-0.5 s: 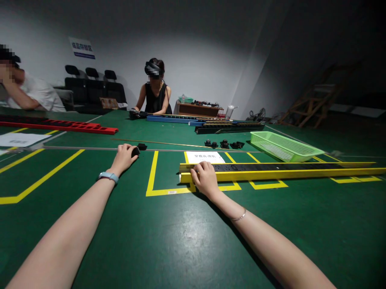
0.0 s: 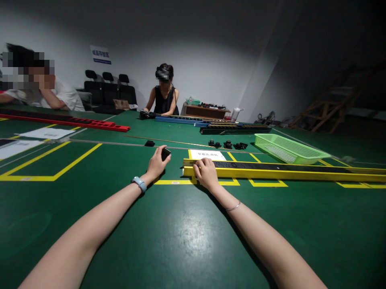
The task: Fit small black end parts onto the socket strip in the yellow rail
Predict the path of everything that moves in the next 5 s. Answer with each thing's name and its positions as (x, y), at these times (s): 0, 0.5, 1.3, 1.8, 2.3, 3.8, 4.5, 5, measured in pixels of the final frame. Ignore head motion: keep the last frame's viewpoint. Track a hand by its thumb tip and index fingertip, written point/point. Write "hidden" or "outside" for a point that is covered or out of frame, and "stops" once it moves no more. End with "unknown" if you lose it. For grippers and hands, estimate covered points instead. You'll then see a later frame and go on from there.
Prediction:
small black socket module: (165, 153) (174, 163) (176, 164) (178, 166) stops
left hand: (170, 156)/(167, 146) (179, 165)/(178, 155) (184, 166)/(182, 159) (184, 169)/(182, 160) (184, 168)/(182, 160) (186, 167)/(185, 159) stops

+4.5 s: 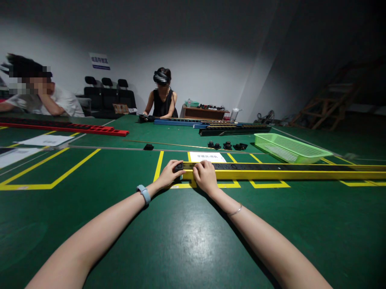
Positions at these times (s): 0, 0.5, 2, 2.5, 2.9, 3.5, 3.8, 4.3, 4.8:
small black socket module: (179, 167) (179, 167) (182, 166) (184, 166) (185, 166) (187, 166) (188, 166) stops
left hand: (185, 171)/(184, 161) (185, 172)/(184, 161) (186, 171)/(183, 161) (186, 172)/(184, 162) (186, 172)/(183, 162) (186, 172)/(181, 169) (186, 172)/(184, 169) (186, 172)/(187, 168) (186, 172)/(188, 169)

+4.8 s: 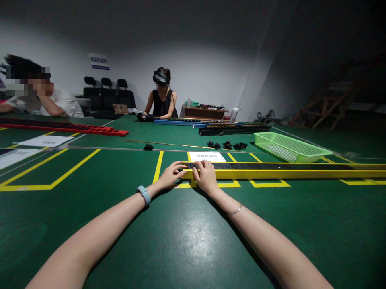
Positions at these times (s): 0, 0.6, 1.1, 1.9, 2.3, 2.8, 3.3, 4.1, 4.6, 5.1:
right hand: (194, 168)/(195, 165) (195, 168)/(195, 167) (200, 167)/(198, 165) (243, 164)/(241, 163) (241, 163)/(242, 163) (241, 163)/(242, 163) (242, 164)/(241, 162) (242, 164)/(240, 162) (240, 164)/(240, 163) (238, 164)/(239, 165)

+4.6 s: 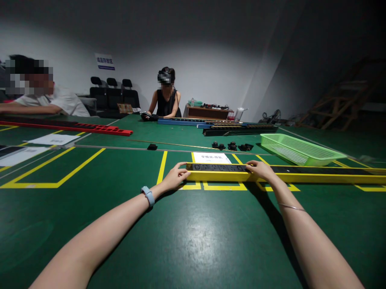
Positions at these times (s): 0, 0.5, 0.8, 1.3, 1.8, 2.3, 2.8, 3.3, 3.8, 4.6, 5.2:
right hand: (246, 166)/(246, 165) (245, 166)/(246, 167) (246, 166)/(246, 166) (242, 166)/(244, 165) (241, 165)/(242, 165) (241, 165)/(243, 165) (246, 166)/(247, 166) (262, 166)/(260, 166) (261, 166)/(260, 166) (265, 161)/(285, 164) (267, 161)/(272, 163)

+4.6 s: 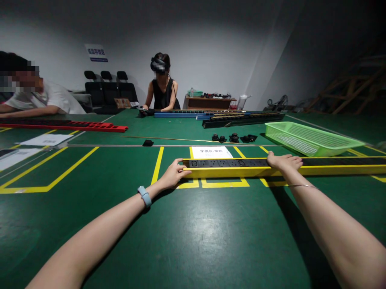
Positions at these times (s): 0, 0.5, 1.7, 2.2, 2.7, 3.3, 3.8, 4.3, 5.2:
left hand: (190, 171)/(189, 173) (190, 171)/(189, 173) (190, 172)/(189, 173) (190, 172)/(189, 173) (190, 172)/(188, 172) (183, 173)/(187, 164) (184, 175)/(188, 165) (185, 175)/(188, 164) (184, 174)/(187, 175)
right hand: (270, 153)/(292, 156) (272, 153)/(277, 155) unknown

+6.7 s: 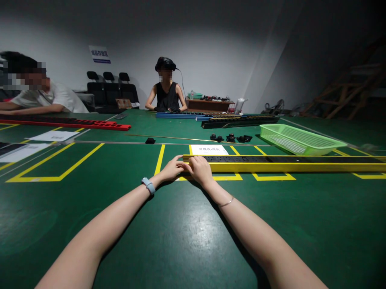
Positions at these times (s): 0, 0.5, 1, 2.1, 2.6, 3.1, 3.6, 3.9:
left hand: (186, 169)/(187, 169) (185, 169)/(187, 169) (187, 168)/(188, 168) (189, 168)/(187, 171) (189, 167)/(187, 170) (167, 149)/(169, 151) (156, 141)/(154, 142) (157, 141)/(155, 141)

